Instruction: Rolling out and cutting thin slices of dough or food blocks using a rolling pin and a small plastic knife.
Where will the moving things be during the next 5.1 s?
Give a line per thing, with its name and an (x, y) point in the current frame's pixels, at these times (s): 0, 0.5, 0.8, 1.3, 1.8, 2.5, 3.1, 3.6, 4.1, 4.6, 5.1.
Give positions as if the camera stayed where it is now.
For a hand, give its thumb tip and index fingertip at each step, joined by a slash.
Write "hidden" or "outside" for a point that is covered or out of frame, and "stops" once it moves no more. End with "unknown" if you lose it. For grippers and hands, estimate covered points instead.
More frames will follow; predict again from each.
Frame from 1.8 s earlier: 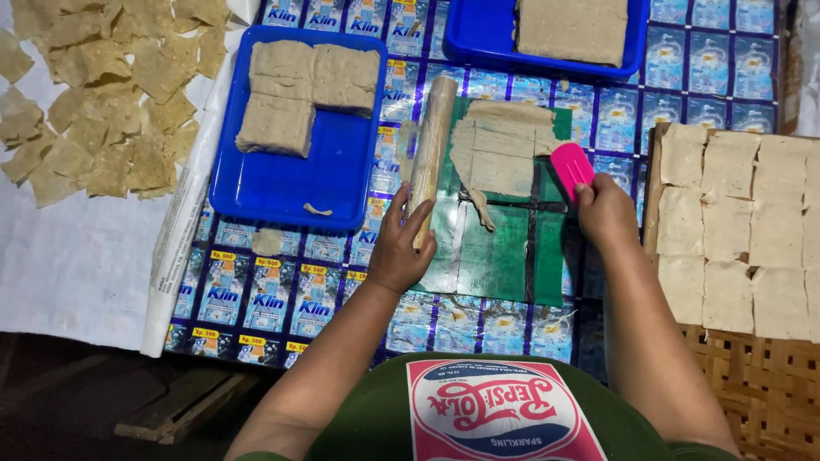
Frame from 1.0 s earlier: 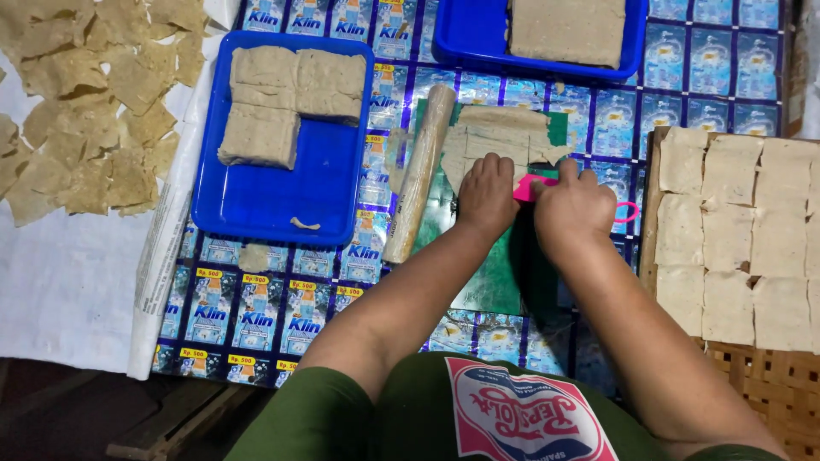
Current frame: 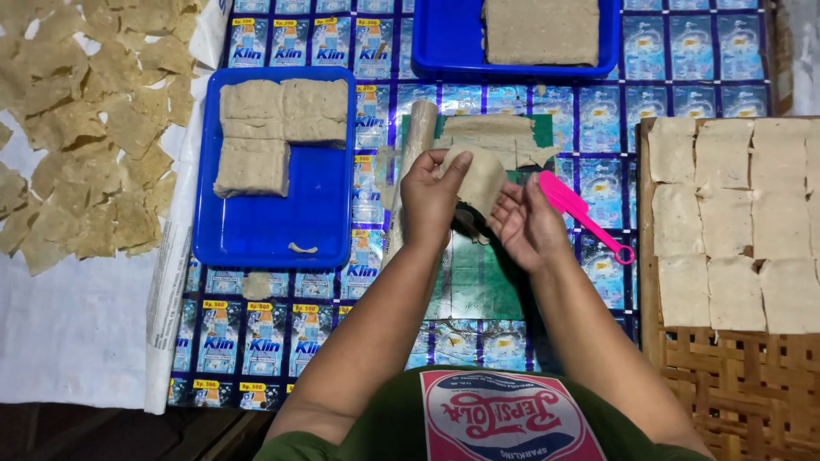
wooden rolling pin: (413, 160) (413, 160) (413, 160) (413, 160) (413, 160) (413, 160) (413, 160) (413, 160) (436, 169) stops
pink plastic knife: (583, 215) (583, 215) (583, 215) (583, 215) (583, 215) (583, 215) (583, 215) (624, 188) (603, 201) (569, 138) (566, 158)
rolled dough sheet: (493, 136) (493, 136) (493, 136) (493, 136) (493, 136) (493, 136) (493, 136) (493, 136) (493, 136) (520, 134) (516, 132)
thin dough rectangle: (478, 179) (626, 252) outside outside outside outside outside outside hidden hidden hidden
left hand: (466, 155)/(456, 156) (591, 220)/(590, 235) (708, 313)/(694, 296) (731, 346)/(740, 314) (734, 344)/(740, 314) (734, 346)/(740, 315) (706, 306)/(724, 294) (552, 255)/(564, 237) (466, 236)/(469, 210) (460, 236)/(465, 208) (457, 234)/(460, 208)
right hand: (536, 177)/(499, 180) (682, 254)/(666, 244) outside outside outside outside outside (628, 225)/(637, 195) (607, 200)/(615, 202) (567, 150)/(576, 134) (586, 178)/(561, 153)

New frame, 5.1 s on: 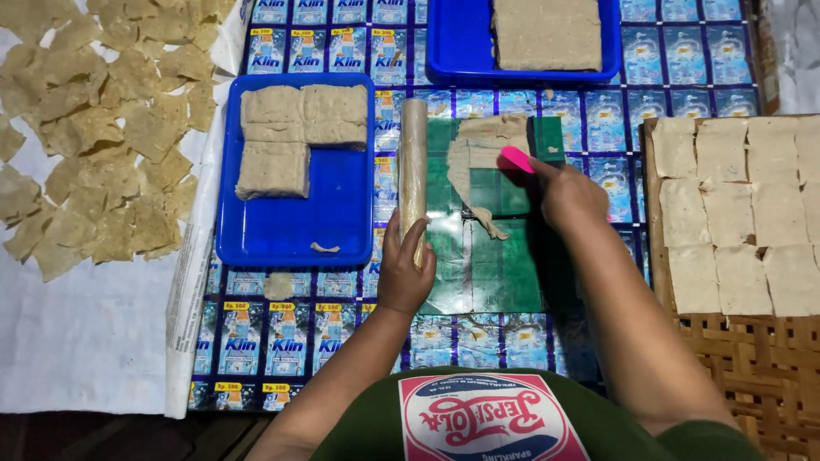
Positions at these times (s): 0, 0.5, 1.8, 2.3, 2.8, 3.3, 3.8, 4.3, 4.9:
wooden rolling pin: (413, 182) (412, 181) (413, 178) (415, 179) (413, 178) (434, 165) (526, 167) (508, 140) (501, 152)
pink plastic knife: (534, 168) (559, 205) (580, 143) (517, 126) (497, 174) (575, 175) (614, 222) stops
rolled dough sheet: (487, 143) (487, 145) (495, 147) (498, 158) (505, 153) (506, 145) (506, 145) (503, 151) (500, 158)
left hand: (427, 244)/(428, 219) (426, 245)/(427, 220) (426, 243)/(429, 216) (429, 243)/(431, 217) (426, 242)/(428, 218) (433, 219)/(405, 179) (514, 169)/(527, 143) (497, 114)/(480, 116) (472, 130)/(463, 101)
right hand: (553, 187)/(529, 163) (568, 221)/(572, 211) (577, 144)/(575, 144) (527, 131)/(506, 137) (499, 192)/(483, 166) (576, 211)/(563, 170) (561, 141)/(575, 150) (533, 114)/(542, 130) (532, 128)/(539, 97)

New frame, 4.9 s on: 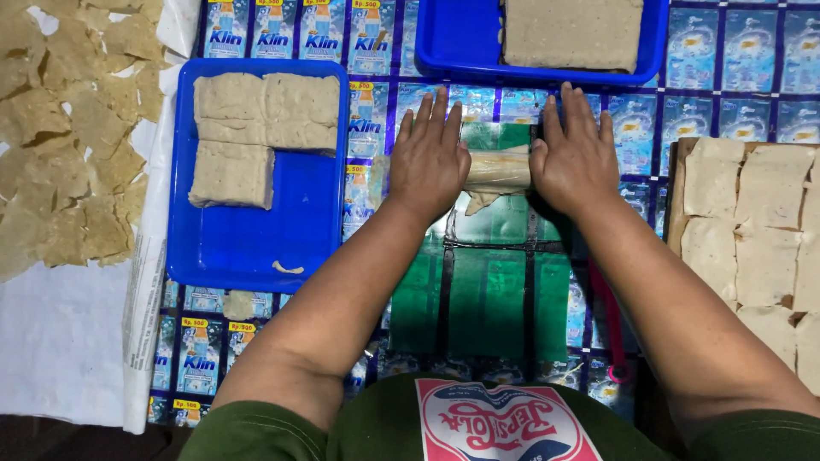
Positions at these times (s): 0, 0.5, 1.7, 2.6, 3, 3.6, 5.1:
wooden rolling pin: (498, 170) (493, 205) (503, 196) (495, 224) (493, 240) (488, 184) (493, 208)
rolled dough sheet: (493, 183) (494, 193) (499, 211) (494, 199) (492, 202) (487, 212) (490, 203)
left hand: (462, 145)/(454, 104) (461, 206)/(455, 169) (466, 162)/(457, 125) (456, 213)/(450, 175) (450, 251)/(437, 211) (441, 131)/(419, 87) (462, 183)/(442, 143)
right hand: (540, 144)/(556, 101) (523, 199)/(549, 151) (540, 161)/(566, 118) (532, 220)/(572, 180) (519, 252)/(561, 204) (519, 129)/(547, 81) (524, 185)/(559, 142)

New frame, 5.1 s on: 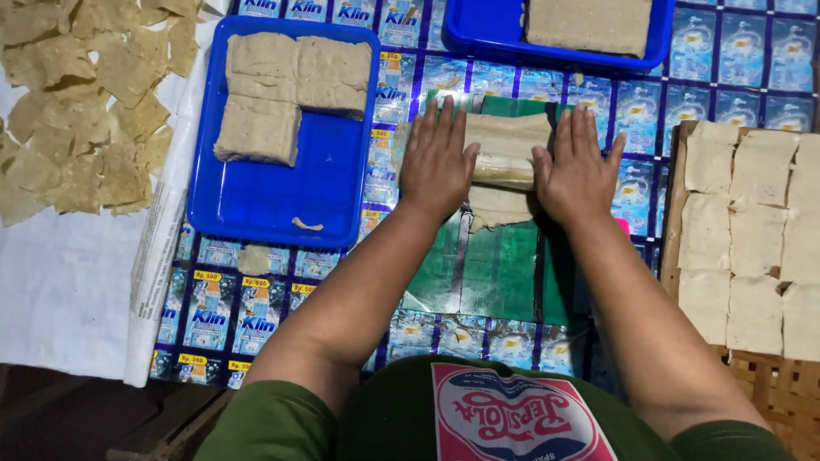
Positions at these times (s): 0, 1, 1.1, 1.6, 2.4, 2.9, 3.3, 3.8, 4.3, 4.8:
wooden rolling pin: (505, 170) (505, 184) (512, 191) (520, 201) (404, 169) (412, 160) stops
pink plastic knife: (623, 228) (623, 228) (623, 228) (643, 329) (630, 274) (633, 213) (611, 190) (564, 181) (512, 177) (614, 250)
left hand: (480, 144)/(462, 109) (470, 186)/(464, 146) (474, 207)/(468, 164) (475, 234)/(461, 194) (404, 235)/(393, 208) (408, 232)/(400, 204) stops
right hand: (534, 149)/(566, 113) (529, 177)/(564, 136) (528, 201)/(568, 158) (619, 251)/(631, 237) (625, 253)/(638, 247) (600, 178)/(601, 176) (584, 164)/(587, 170) (546, 164)/(552, 165) (503, 160)/(507, 157) (595, 225)/(599, 218)

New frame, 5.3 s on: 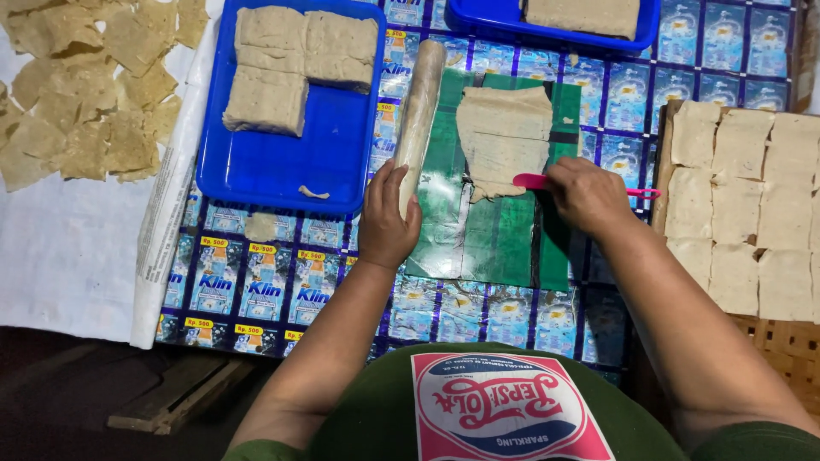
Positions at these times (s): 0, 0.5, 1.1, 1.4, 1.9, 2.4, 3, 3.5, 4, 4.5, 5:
pink plastic knife: (583, 187) (611, 187) (540, 180) (529, 189) (569, 218) (542, 226) (543, 183) (478, 220) (476, 195) (547, 189) (574, 193)
right hand: (555, 187)/(558, 184) (584, 186)/(582, 183) (514, 180)/(519, 180) (505, 187)/(507, 191) (564, 197)/(577, 209) (538, 205)/(550, 211) (542, 160)/(554, 166) (472, 197)/(482, 203) (472, 171)/(482, 176) (546, 201)/(545, 171) (568, 198)/(557, 173)

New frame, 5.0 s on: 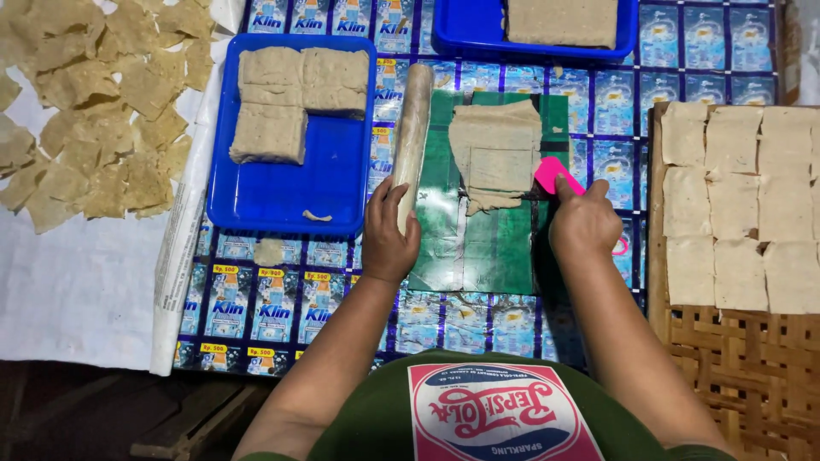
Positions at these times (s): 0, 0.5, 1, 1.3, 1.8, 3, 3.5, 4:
pink plastic knife: (577, 199) (549, 203) (542, 206) (577, 192) (575, 206) (582, 213) (570, 188) (554, 184)
thin dough rectangle: (500, 169) (500, 169) (500, 169) (500, 169) (500, 169) (500, 169) (509, 160) (475, 150)
left hand: (411, 214)/(407, 187) (412, 217)/(410, 191) (414, 218)/(412, 192) (412, 219)/(410, 193) (411, 219)/(408, 192) (486, 202)/(482, 168) (520, 194)/(506, 155) (467, 138)/(462, 137)
right hand: (571, 204)/(558, 180) (548, 205)/(559, 206) (541, 206)/(553, 202) (574, 190)/(583, 190) (568, 207)/(571, 204) (577, 215)/(555, 198) (548, 178)/(551, 181) (546, 202)/(548, 175)

